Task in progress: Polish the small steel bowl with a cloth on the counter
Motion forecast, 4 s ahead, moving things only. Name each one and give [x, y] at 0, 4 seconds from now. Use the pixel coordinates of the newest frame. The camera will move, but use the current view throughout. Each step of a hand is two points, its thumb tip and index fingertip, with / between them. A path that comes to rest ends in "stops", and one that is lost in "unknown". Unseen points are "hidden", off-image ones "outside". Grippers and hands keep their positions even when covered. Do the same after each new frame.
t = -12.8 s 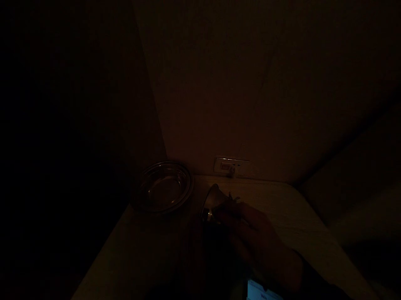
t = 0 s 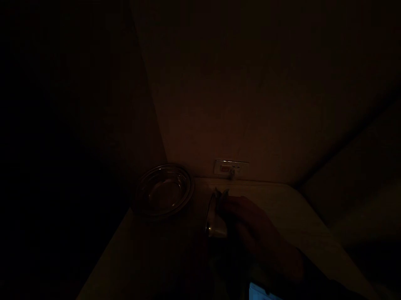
small steel bowl: [217, 217] [209, 209]
dark cloth: [228, 215] [217, 219]
left hand: [213, 233]/[211, 220] [204, 250]/[205, 230]
right hand: [237, 224]/[218, 213] [222, 252]/[208, 239]

